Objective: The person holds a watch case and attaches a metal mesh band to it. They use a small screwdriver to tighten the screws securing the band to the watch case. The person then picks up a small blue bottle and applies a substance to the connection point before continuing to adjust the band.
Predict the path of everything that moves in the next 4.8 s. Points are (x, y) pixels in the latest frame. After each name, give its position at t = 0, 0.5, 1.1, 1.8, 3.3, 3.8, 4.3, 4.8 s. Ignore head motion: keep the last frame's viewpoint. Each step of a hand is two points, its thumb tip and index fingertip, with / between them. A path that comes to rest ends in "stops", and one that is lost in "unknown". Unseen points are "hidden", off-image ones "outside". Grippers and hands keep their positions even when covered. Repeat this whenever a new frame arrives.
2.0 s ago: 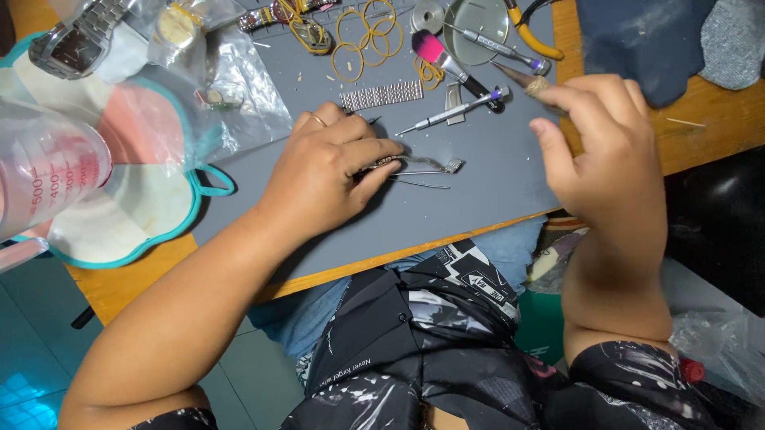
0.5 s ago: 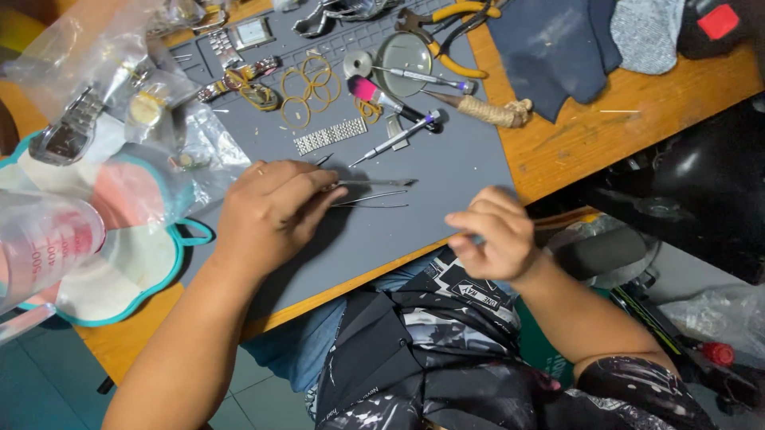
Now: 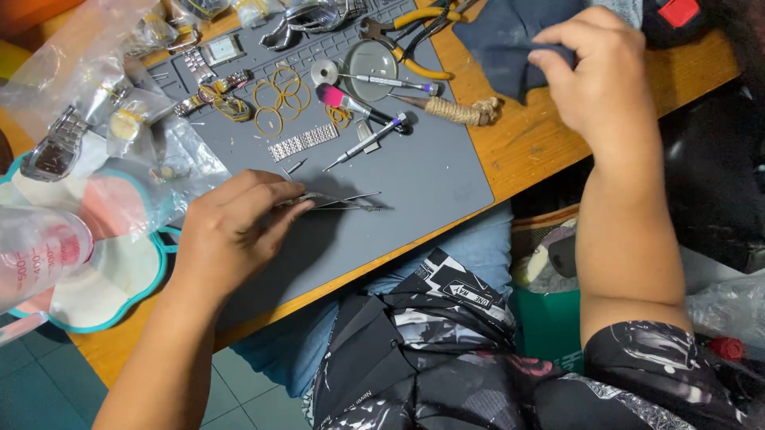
blue plastic bottle-shaped tool: hidden (499, 48) (429, 150) (348, 183) (346, 183) (344, 185) (354, 185) (345, 184)
right hand: (531, 53)/(536, 32) (499, 40)/outside (425, 163)/(425, 126) (352, 198)/(346, 160) stops

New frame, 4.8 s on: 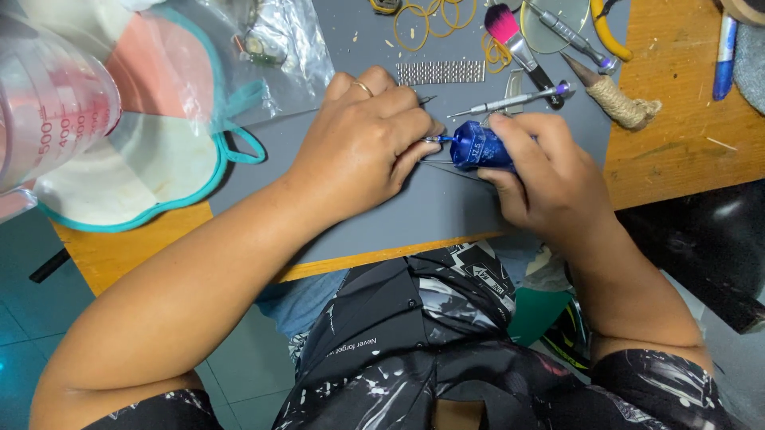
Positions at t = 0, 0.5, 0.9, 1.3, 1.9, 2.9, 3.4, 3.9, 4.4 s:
silver wristwatch with dark dial: (430, 140) (432, 140) (430, 139) (435, 138) (427, 94) (421, 138) (371, 102) (333, 25) (316, 16)
blue plastic bottle-shaped tool: (484, 147) (492, 153) (482, 147) (487, 147) (750, 88) (708, 84) stops
left hand: (440, 142)/(427, 136) (441, 144)/(427, 136) (441, 143)/(427, 135) (444, 144)/(432, 135) (431, 105)/(434, 85) (424, 137)/(441, 81) (389, 93)/(407, 66) (344, 29)/outside (322, 18)/outside
right hand: (490, 172)/(503, 120) (495, 176)/(507, 123) (489, 171)/(502, 121) (494, 172)/(508, 122) (724, 108)/outside (509, 75)/(411, 47) (456, 70)/(438, 33) (452, 73)/(443, 67) (458, 96)/(417, 73)

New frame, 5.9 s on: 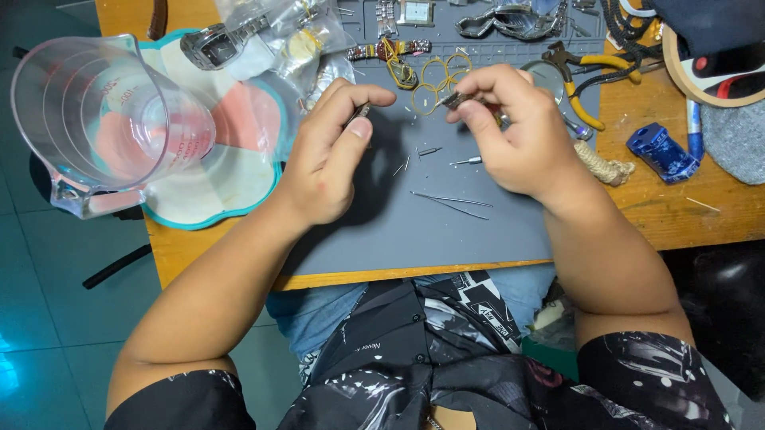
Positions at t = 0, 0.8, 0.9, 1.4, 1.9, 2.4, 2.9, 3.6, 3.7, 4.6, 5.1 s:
silver wristwatch with dark dial: (360, 115) (406, 155) (407, 157) (404, 158) (403, 156) (396, 170) (399, 173) (402, 176) (386, 179) (389, 169) (389, 169)
silver metal mesh band piece: (455, 100) (455, 151) (454, 152) (448, 153) (447, 153) (439, 160) (444, 168) (434, 173) (430, 174) (429, 156) (428, 157)
left hand: (366, 123)/(388, 101) (423, 181)/(421, 129) (425, 181)/(420, 136) (424, 181)/(421, 144) (420, 164)/(423, 151) (412, 158)/(415, 156) (422, 168)/(428, 160) (418, 170)/(423, 172) (419, 173)/(420, 176) (421, 166)/(420, 168) (420, 165)/(420, 171)
right hand: (465, 106)/(459, 97) (443, 156)/(435, 153) (442, 156)/(435, 153) (433, 157)/(431, 157) (438, 154)/(435, 148) (451, 155)/(441, 151) (439, 157)/(432, 160) (430, 174)/(435, 160) (430, 169)/(432, 157) (433, 148)/(430, 143) (440, 141)/(434, 153)

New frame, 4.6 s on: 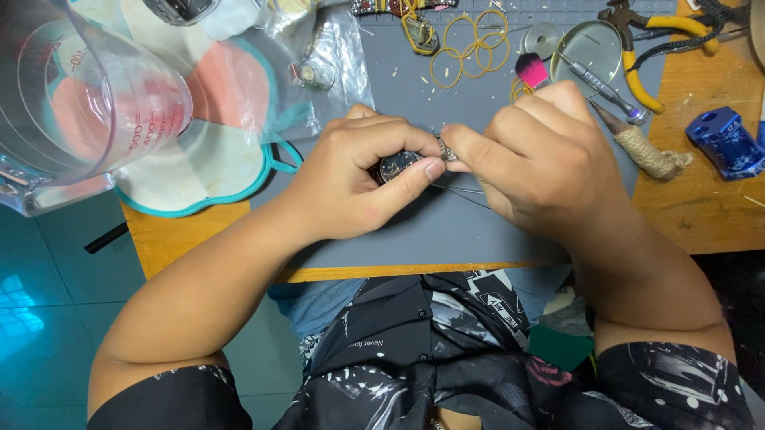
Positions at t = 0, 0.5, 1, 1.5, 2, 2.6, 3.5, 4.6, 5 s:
silver wristwatch with dark dial: (399, 166) (399, 166) (399, 167) (387, 162) (396, 169) (395, 180) hidden (399, 180) (418, 160)
silver metal mesh band piece: (449, 148) (448, 148) (449, 150) (450, 150) (455, 157) (472, 160) (459, 184) (451, 179) (463, 156)
left hand: (440, 164)/(438, 165) (439, 163)/(438, 169) (440, 165)/(441, 171) (424, 149)/(434, 164) (437, 157)/(443, 158) (436, 161)/(444, 156) (438, 178)/(448, 170) (440, 182)/(443, 158) (428, 170)/(441, 118)
right hand: (456, 141)/(452, 133) (465, 131)/(457, 146) (453, 144)/(455, 147) (450, 160)/(446, 138) (451, 168)/(460, 150) (457, 174)/(452, 150) (473, 158)/(456, 165) (460, 170)/(456, 166) (455, 150)/(455, 131)

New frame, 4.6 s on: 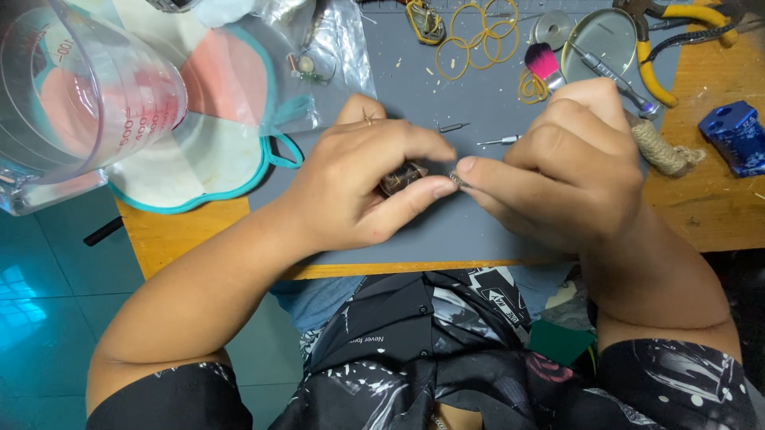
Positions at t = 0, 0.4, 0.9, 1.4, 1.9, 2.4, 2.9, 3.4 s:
silver wristwatch with dark dial: (403, 179) (423, 158) (423, 148) (415, 152) (403, 144) (364, 125) (347, 146) (359, 150)
silver metal mesh band piece: (458, 178) (470, 153) (469, 152) (452, 153) (445, 151) (417, 143) (380, 133) hidden
left hand: (446, 182)/(449, 157) (433, 169)/(447, 114) (432, 154)/(437, 46) (424, 150)/(451, 76) (432, 146)/(437, 67) (400, 118)/(384, 53) (390, 139)/(360, 78) (400, 143)/(384, 105)
right hand: (467, 170)/(463, 165) (461, 148)/(462, 127) (453, 151)/(454, 128) (445, 159)/(442, 123) (433, 147)/(433, 117) (422, 148)/(448, 97) (403, 149)/(423, 139) (413, 150)/(430, 140)

